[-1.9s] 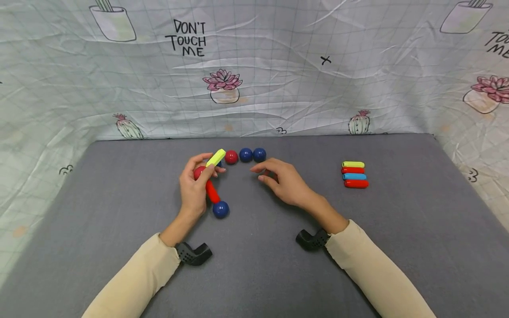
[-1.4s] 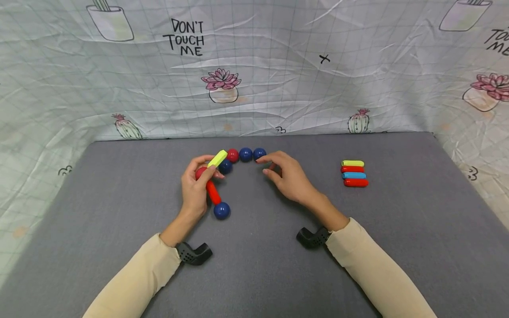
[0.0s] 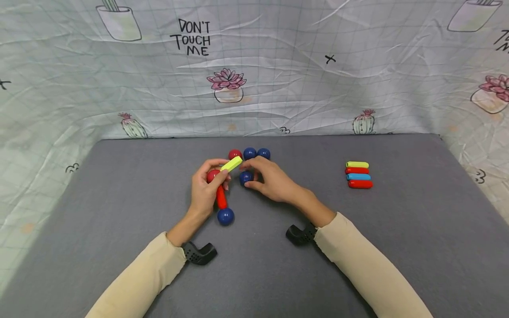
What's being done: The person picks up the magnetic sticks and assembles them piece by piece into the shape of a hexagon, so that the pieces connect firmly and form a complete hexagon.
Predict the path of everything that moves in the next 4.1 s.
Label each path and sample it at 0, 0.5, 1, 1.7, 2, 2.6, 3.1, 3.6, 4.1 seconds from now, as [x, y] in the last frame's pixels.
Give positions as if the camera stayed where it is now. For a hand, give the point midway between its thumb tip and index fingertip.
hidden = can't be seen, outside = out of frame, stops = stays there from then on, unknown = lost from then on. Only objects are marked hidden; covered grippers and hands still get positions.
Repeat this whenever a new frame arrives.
chain of magnetic sticks and balls: [214, 176] [224, 182] [230, 186] [230, 187] [230, 189] [238, 209] [234, 212] [232, 214] [232, 215]
dark blue magnetic ball: [247, 178] [261, 180] [272, 173] [268, 176] [267, 177] [261, 176] [252, 175] [249, 178] [248, 178]
left hand: [227, 167] [238, 176] [244, 183] [246, 184] [246, 184] [249, 183] stops
right hand: [241, 179] [255, 180] [266, 175] [262, 178] [260, 179] [256, 178] [264, 175] [321, 180] [362, 186]

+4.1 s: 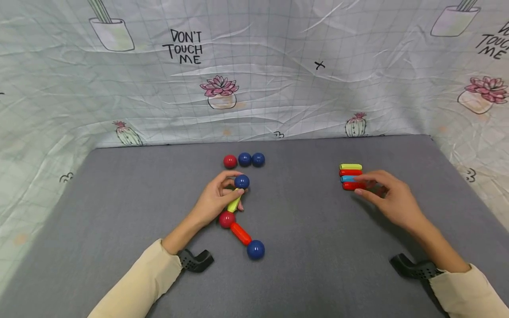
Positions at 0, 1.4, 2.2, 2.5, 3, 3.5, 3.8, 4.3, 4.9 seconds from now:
red magnetic stick: [353, 186] [354, 187] [349, 187] [330, 183] [299, 187] [280, 186] [268, 183] [265, 184] [259, 186]
right hand: [355, 188] [360, 190] [355, 189] [336, 187] [303, 190] [283, 189] [271, 186] [267, 186] [263, 186]

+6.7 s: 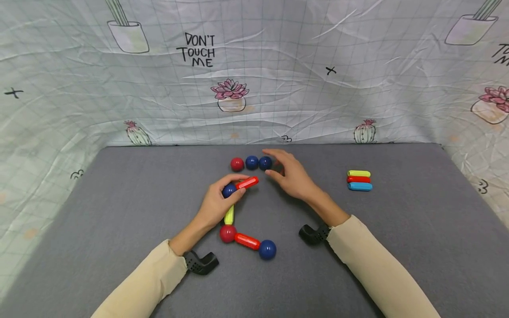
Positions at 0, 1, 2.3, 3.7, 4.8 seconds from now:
dark blue magnetic ball: [266, 163] [271, 173] [273, 172] [264, 175] [263, 176]
right hand: [263, 162] [263, 173] [268, 172] [262, 175] [260, 176]

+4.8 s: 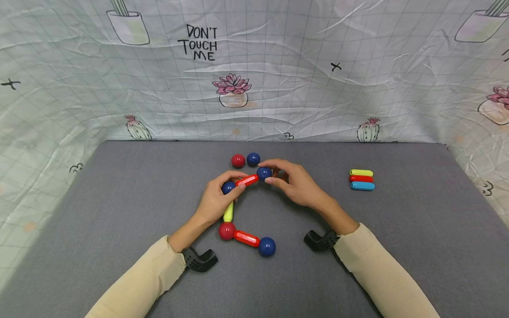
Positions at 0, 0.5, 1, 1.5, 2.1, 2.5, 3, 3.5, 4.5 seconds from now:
chain of magnetic sticks and balls: [227, 231] [231, 239] [243, 249] [243, 253] stops
dark blue magnetic ball: [228, 187] [227, 191] [233, 210] [230, 214] stops
red magnetic stick: [247, 181] [247, 184] [247, 194] [242, 200] [238, 201] stops
dark blue magnetic ball: [264, 174] [262, 175] [258, 179] [254, 181] stops
right hand: [261, 174] [258, 175] [257, 178] [253, 180] [273, 180] [316, 181] [360, 185] [366, 187] [368, 192]

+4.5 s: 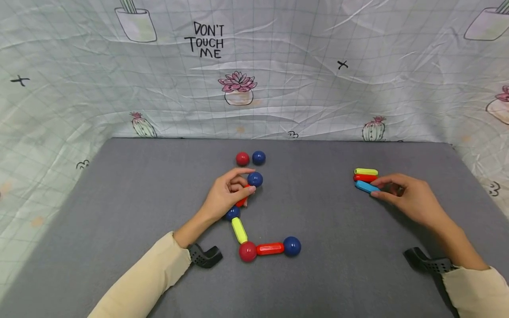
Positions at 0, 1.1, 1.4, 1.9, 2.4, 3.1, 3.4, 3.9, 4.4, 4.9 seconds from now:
chain of magnetic sticks and balls: [248, 252] [248, 250] [248, 251] [248, 251] [249, 251] [248, 252] [249, 252] [250, 259] [252, 259] [259, 251]
dark blue magnetic ball: [233, 214] [233, 212] [233, 212] [233, 213] [233, 213] [233, 213] [232, 214] [229, 221] stops
red magnetic stick: [242, 201] [242, 200] [241, 201] [242, 201] [242, 201] [242, 202] [241, 201] [238, 206] [235, 208] [231, 207]
dark blue magnetic ball: [255, 179] [256, 178] [255, 178] [255, 179] [256, 179] [256, 180] [253, 179] [247, 183] [241, 183] [234, 182]
light blue magnetic stick: [367, 187] [351, 184] [330, 180] [302, 178] [284, 180] [275, 182] [273, 181] [268, 183] [262, 181] [252, 175]
right hand: [373, 191] [355, 188] [334, 183] [305, 181] [285, 183] [276, 183] [275, 182] [270, 183] [270, 182] [271, 174]

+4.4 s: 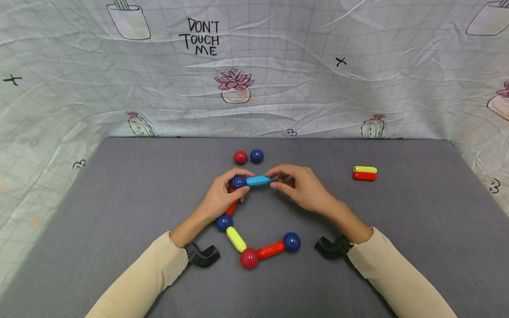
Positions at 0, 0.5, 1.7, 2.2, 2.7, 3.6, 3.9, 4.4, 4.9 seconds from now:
chain of magnetic sticks and balls: [250, 259] [256, 251] stops
light blue magnetic stick: [258, 180] [249, 175] stops
dark blue magnetic ball: [257, 156] [257, 156] [258, 158] [265, 165] [273, 165] [269, 165] stops
right hand: [267, 182] [269, 173] [257, 162] [257, 167] [268, 164] [265, 164] [264, 166] stops

